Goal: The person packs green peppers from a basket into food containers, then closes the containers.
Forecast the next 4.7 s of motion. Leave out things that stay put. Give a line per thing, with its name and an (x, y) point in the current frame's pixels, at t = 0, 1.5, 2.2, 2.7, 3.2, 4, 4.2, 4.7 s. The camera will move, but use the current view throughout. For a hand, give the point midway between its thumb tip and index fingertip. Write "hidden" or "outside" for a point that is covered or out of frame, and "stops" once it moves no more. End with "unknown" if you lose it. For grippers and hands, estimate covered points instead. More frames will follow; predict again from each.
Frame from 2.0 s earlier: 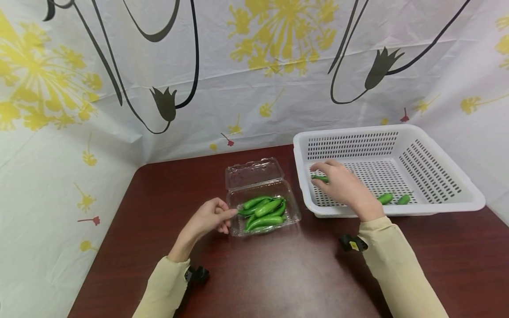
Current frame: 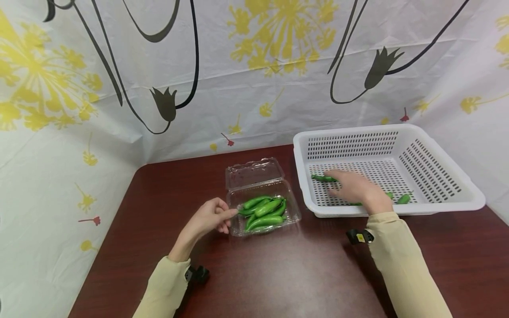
curved dark green pepper: (326, 178) (334, 189) (332, 199) (334, 197) (333, 185) (335, 173) (336, 169) (334, 163)
right hand: (330, 182) (336, 190) (344, 202) (343, 200) (342, 189) (343, 175) (343, 172) (341, 164)

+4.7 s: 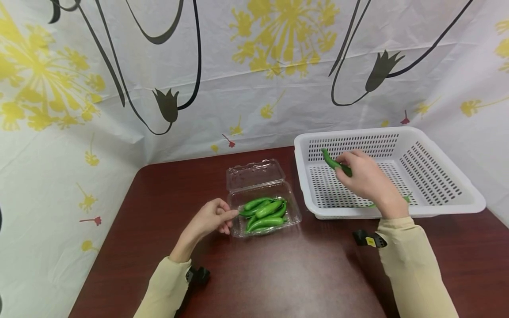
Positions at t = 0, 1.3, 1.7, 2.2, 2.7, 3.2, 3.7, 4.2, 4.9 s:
curved dark green pepper: (335, 164) (303, 169) (296, 173) (287, 178) (278, 184) (269, 190) (263, 197) (260, 202) (256, 210)
right hand: (341, 166) (312, 172) (303, 176) (295, 180) (287, 185) (280, 191) (275, 197) (272, 202) (267, 210)

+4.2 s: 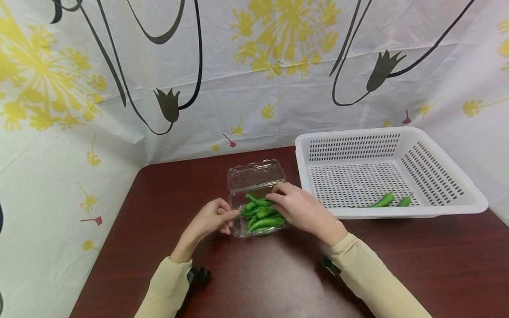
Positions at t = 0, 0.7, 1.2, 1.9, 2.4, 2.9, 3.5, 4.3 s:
curved dark green pepper: (261, 202) (257, 210) (257, 212) (256, 216) (257, 216) stops
right hand: (273, 202) (268, 210) (268, 212) (266, 216) (268, 212) (272, 210) (273, 209) (279, 197)

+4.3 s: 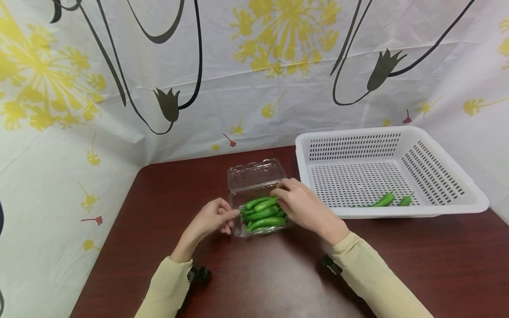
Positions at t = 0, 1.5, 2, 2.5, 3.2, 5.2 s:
right hand: (279, 197) (307, 176) (314, 176) (319, 181) (320, 193) (333, 215)

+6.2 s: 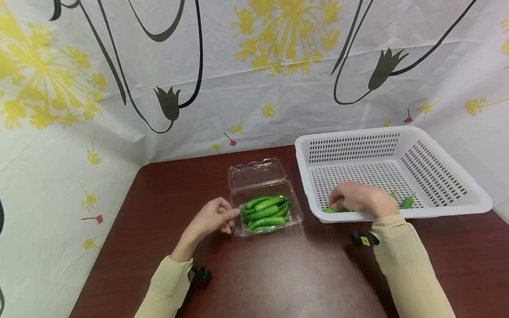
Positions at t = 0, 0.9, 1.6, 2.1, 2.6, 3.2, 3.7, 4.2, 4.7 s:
green pepper with thin stem: (337, 209) (338, 210) (343, 202) (346, 194) (348, 189) (347, 182) (345, 178) (341, 177) (334, 178)
right hand: (336, 209) (339, 211) (344, 203) (346, 197) (348, 192) (345, 185) (343, 181) (339, 180) (332, 181)

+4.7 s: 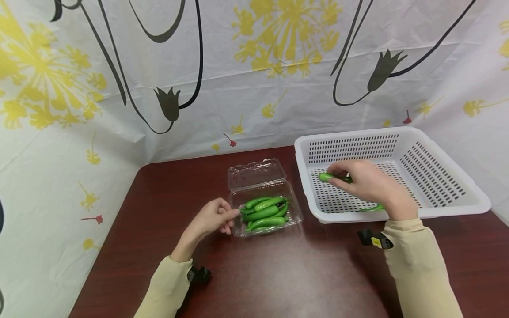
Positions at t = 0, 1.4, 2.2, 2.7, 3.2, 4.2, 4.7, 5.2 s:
green pepper with thin stem: (333, 178) (311, 182) (300, 187) (291, 192) (285, 195) (273, 206) (268, 210) (265, 216)
right hand: (331, 181) (310, 184) (299, 189) (291, 194) (286, 196) (274, 205) (270, 210) (266, 216)

